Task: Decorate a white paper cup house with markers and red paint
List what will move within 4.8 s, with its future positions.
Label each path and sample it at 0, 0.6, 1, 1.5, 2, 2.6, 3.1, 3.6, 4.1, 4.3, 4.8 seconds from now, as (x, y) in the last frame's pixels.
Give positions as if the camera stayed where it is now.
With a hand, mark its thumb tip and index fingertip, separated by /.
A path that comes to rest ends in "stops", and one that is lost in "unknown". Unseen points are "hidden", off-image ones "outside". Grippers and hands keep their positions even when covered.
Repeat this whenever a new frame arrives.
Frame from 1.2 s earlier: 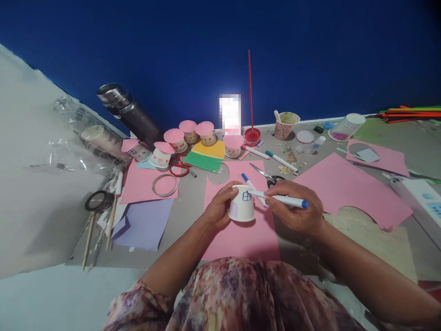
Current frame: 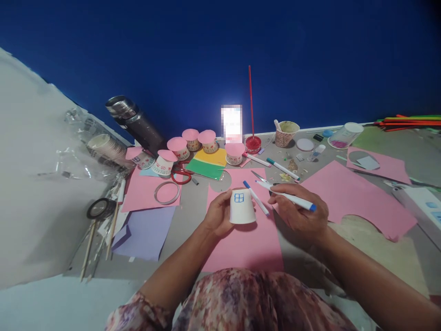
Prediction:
white paper cup with drawn windows: (243, 206) (241, 208) (244, 208) (250, 217) (247, 193) (257, 208) (257, 207) (257, 203) (245, 192) stops
white marker with blue end: (287, 196) (261, 194) (260, 192) (258, 196) (271, 182) (276, 188) (281, 180) (282, 178) (286, 205) stops
left hand: (234, 189)/(248, 192) (233, 189)/(250, 191) (234, 190)/(243, 192) (240, 200)/(248, 196) (243, 201)/(229, 180) (261, 233)/(251, 184) (259, 232)/(250, 189) (259, 229)/(249, 189) (251, 211)/(237, 182) stops
right hand: (275, 196)/(269, 194) (248, 227)/(250, 189) (249, 232)/(249, 188) (258, 235)/(250, 192) (273, 187)/(268, 188) (266, 195)/(270, 186) (272, 185)/(270, 180) (273, 188)/(273, 174) (278, 203)/(272, 204) stops

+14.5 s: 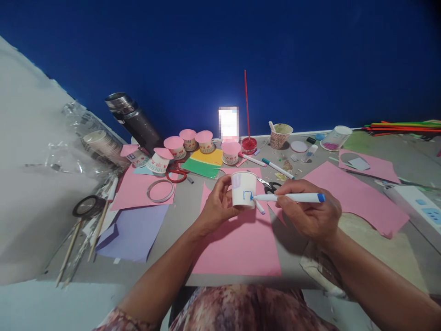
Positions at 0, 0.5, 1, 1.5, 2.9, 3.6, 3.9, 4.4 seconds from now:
right hand: (280, 195)/(277, 200) (274, 199)/(269, 203) (273, 200)/(269, 205) (277, 196)/(273, 203) (279, 192)/(277, 201) (274, 195)/(271, 201) stops

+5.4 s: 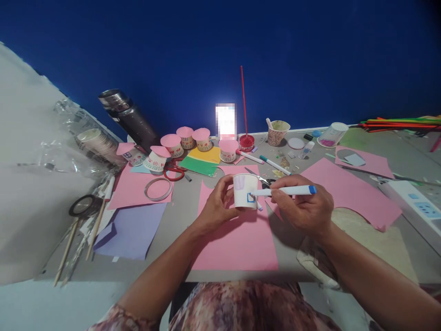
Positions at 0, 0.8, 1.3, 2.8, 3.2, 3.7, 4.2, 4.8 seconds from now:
white paper cup with drawn windows: (245, 191) (244, 191) (244, 190) (244, 190) (244, 190) (245, 190) (243, 189) (238, 186)
white marker with blue end: (283, 191) (284, 193) (287, 192) (283, 196) (283, 193) (285, 192) (289, 190) (279, 172)
left hand: (250, 212)/(239, 179) (250, 210)/(238, 178) (250, 210)/(238, 178) (249, 210)/(239, 180) (249, 210)/(237, 179) (249, 211)/(237, 178) (249, 210)/(237, 178) (243, 200)/(231, 174)
right hand: (274, 187)/(270, 194) (275, 188)/(271, 195) (278, 187)/(274, 195) (274, 192)/(271, 201) (276, 189)/(271, 197) (276, 188)/(273, 196) (280, 186)/(275, 192) (273, 172)/(265, 165)

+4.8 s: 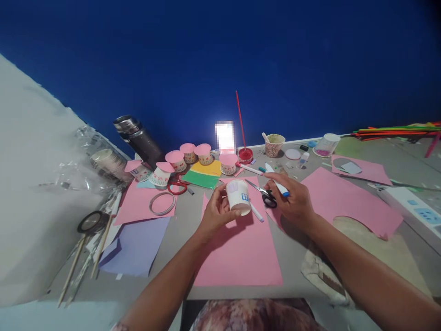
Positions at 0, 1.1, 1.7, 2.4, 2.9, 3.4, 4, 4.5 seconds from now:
white paper cup with drawn windows: (238, 198) (239, 193) (234, 207) (241, 207) (243, 209) (213, 190) (226, 195) (226, 195)
white marker with blue end: (276, 183) (265, 182) (272, 179) (259, 188) (253, 191) (282, 170) (277, 187) (255, 202)
blue marker cap: hidden hidden hidden hidden hidden (220, 222) (223, 219) (228, 218)
left hand: (243, 212)/(232, 186) (235, 209)/(233, 186) (222, 193)/(239, 192) (223, 193)/(239, 195) (240, 226)/(240, 192) (209, 199)/(206, 179) (221, 222)/(219, 223) (233, 220)/(231, 216)
right hand: (270, 183)/(262, 176) (255, 193)/(260, 182) (262, 187)/(264, 180) (259, 222)/(247, 192) (255, 219)/(242, 197) (274, 176)/(271, 172) (269, 184)/(266, 187) (253, 196)/(256, 201)

